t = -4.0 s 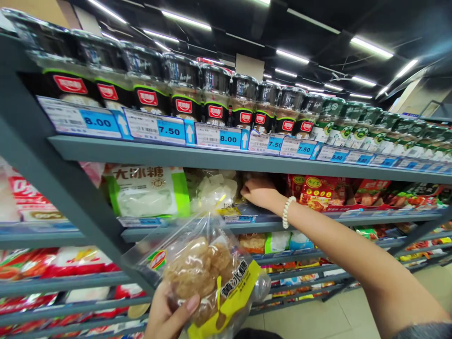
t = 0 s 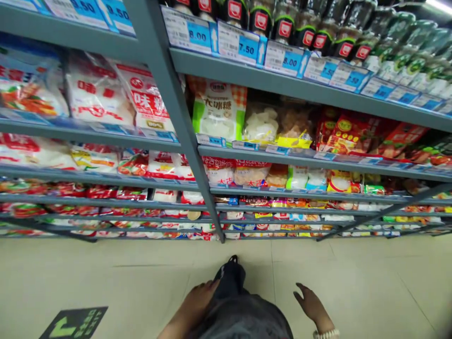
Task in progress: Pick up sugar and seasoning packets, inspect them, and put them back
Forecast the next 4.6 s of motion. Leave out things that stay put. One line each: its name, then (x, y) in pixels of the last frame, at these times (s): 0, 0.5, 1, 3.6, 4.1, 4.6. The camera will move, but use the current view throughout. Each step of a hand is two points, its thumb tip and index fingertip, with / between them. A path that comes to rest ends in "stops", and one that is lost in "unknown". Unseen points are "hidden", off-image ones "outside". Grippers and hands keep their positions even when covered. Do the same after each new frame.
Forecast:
left hand: (211, 297)/(219, 280) outside/(191, 327) outside (156, 306)/(161, 300) (26, 338)/(41, 329) (10, 309)/(33, 297)
right hand: (297, 290)/(296, 283) outside outside unknown

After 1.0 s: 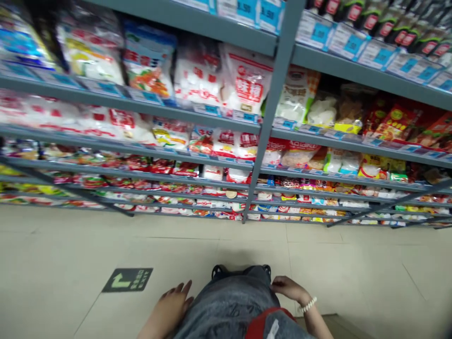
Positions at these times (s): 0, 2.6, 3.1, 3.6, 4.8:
small green and black jar with gold lid: (231, 194) (231, 194) hidden hidden (333, 226)
left hand: (186, 296)/(190, 281) (228, 256)/(226, 254) (146, 267)/(148, 264) (129, 248)/(136, 243) (335, 216)/(340, 242)

